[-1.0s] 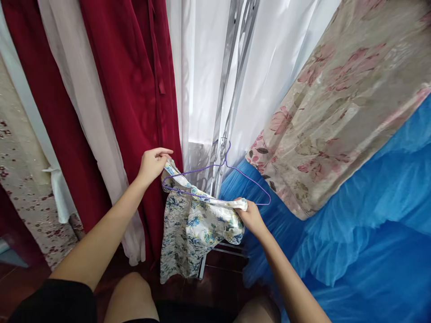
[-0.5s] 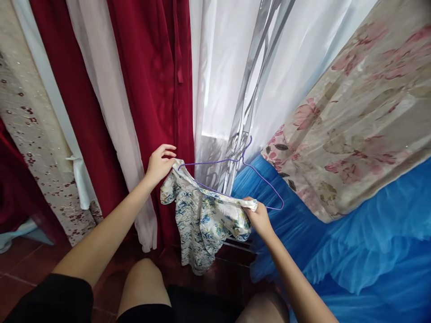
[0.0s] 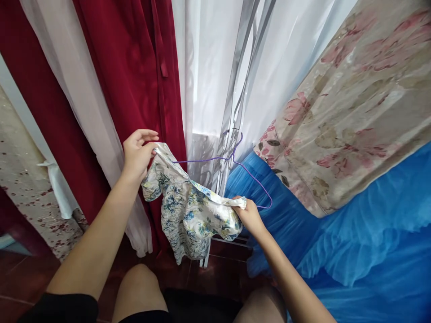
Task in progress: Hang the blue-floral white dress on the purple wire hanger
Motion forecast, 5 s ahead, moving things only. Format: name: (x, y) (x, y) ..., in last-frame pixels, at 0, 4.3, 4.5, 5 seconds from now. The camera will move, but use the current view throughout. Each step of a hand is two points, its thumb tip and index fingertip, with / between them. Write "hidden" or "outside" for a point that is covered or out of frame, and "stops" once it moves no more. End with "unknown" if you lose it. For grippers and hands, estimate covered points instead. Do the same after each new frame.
blue-floral white dress: (189, 205) (202, 214) (201, 214) (209, 211)
left hand: (157, 146)/(158, 134) (193, 241)/(193, 240) (191, 241)/(188, 242) (198, 240)/(196, 237)
right hand: (233, 204)/(230, 208) (215, 231)/(218, 241) (215, 236)/(220, 248) (218, 252)/(217, 258)

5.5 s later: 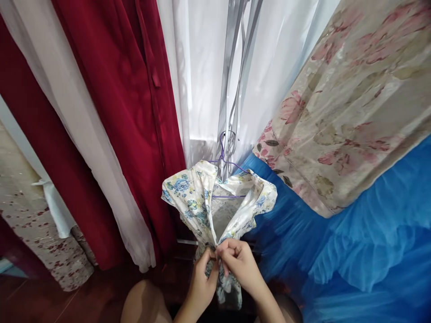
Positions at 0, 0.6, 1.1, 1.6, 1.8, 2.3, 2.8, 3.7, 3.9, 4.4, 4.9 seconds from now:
blue-floral white dress: (215, 220) (210, 222) (212, 215) (221, 232) (229, 246) (242, 281) (258, 267) (222, 227) (216, 225) (220, 232) (229, 224)
purple wire hanger: (222, 173) (222, 173) (222, 173) (222, 173) (222, 173) (222, 173) (222, 173) (222, 173) (222, 173) (222, 173) (212, 162)
left hand: (219, 261)/(219, 262) (220, 244)/(218, 236) (201, 170)/(203, 169) (179, 215)/(178, 214) (195, 229)/(196, 229) (241, 264)/(242, 259) (222, 265)/(218, 274) (169, 208)/(174, 207) (170, 176)/(175, 171) (186, 161)/(181, 155) (195, 163)/(191, 172)
right hand: (217, 247)/(219, 257) (229, 185)/(227, 193) (218, 202)/(223, 212) (230, 229)/(229, 241) (232, 253)/(232, 260) (243, 262)/(238, 274) (291, 223)/(289, 225) (258, 181)/(247, 175) (254, 181)/(247, 178) (266, 184)/(269, 193) (264, 159)/(258, 162)

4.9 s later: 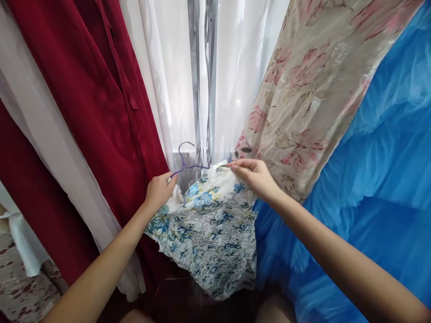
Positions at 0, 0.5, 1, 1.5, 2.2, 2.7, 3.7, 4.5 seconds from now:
blue-floral white dress: (210, 230) (186, 276) (179, 276) (218, 235) (213, 239) (205, 233) (213, 229) (206, 239)
purple wire hanger: (190, 174) (165, 213) (202, 229) (221, 172) (209, 184) stops
left hand: (176, 176)/(174, 185) (176, 182)/(184, 197) (234, 204)/(235, 216) (172, 258)/(189, 250) (213, 269)/(209, 255) (211, 273)/(205, 256) (223, 266)/(223, 270) (210, 199)/(214, 193)
right hand: (232, 167)/(229, 170) (194, 237)/(193, 198) (248, 243)/(238, 242) (263, 189)/(259, 188) (245, 251)/(237, 258) (213, 249)/(215, 258) (218, 257)/(217, 276) (219, 198)/(217, 208)

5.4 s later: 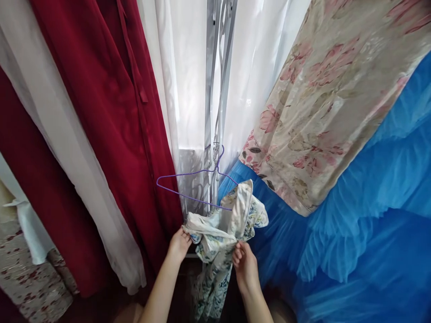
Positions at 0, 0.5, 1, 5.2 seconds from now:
blue-floral white dress: (221, 240) (237, 275) (232, 291) (195, 236)
left hand: (185, 226)/(186, 226) (236, 239)/(238, 251) (223, 285)/(221, 290) (179, 257)/(187, 251)

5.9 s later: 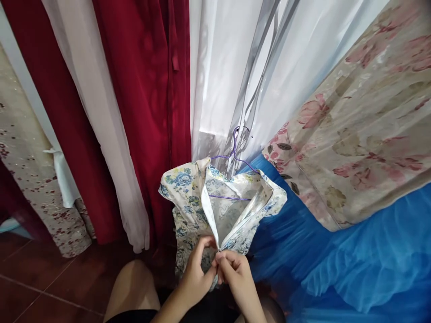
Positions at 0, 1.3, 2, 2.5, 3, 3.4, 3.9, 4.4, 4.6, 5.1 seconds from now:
blue-floral white dress: (214, 217) (216, 216) (216, 227) (232, 278) (242, 291) (228, 268) (218, 236) (217, 215) (212, 213) (214, 220)
purple wire hanger: (232, 172) (232, 172) (232, 172) (232, 172) (232, 172) (232, 172) (232, 172) (232, 172) (232, 172) (233, 163)
left hand: (215, 257)/(216, 242) (229, 184)/(233, 183) (175, 204)/(176, 202) (246, 247)/(247, 244) (220, 284)/(219, 284) (205, 254)/(196, 254) (187, 225)/(176, 228) (174, 172)/(175, 172) (178, 154)/(181, 152) (202, 147)/(199, 155)
right hand: (217, 252)/(214, 270) (237, 185)/(231, 196) (233, 231)/(231, 238) (249, 250)/(224, 253) unknown

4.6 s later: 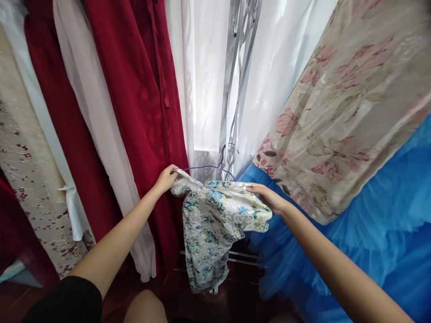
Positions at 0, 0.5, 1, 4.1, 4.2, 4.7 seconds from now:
blue-floral white dress: (214, 224) (217, 230) (222, 229) hidden (218, 227) (215, 227)
purple wire hanger: (219, 175) (220, 178) (222, 179) hidden (235, 180) (235, 180)
left hand: (178, 174)/(180, 172) (198, 165)/(197, 173) (193, 171)/(195, 171) unknown
right hand: (247, 189)/(242, 188) (262, 200)/(254, 200) (267, 217)/(256, 220) (236, 258)/(230, 258) (232, 243)/(229, 241) (229, 230)/(232, 236)

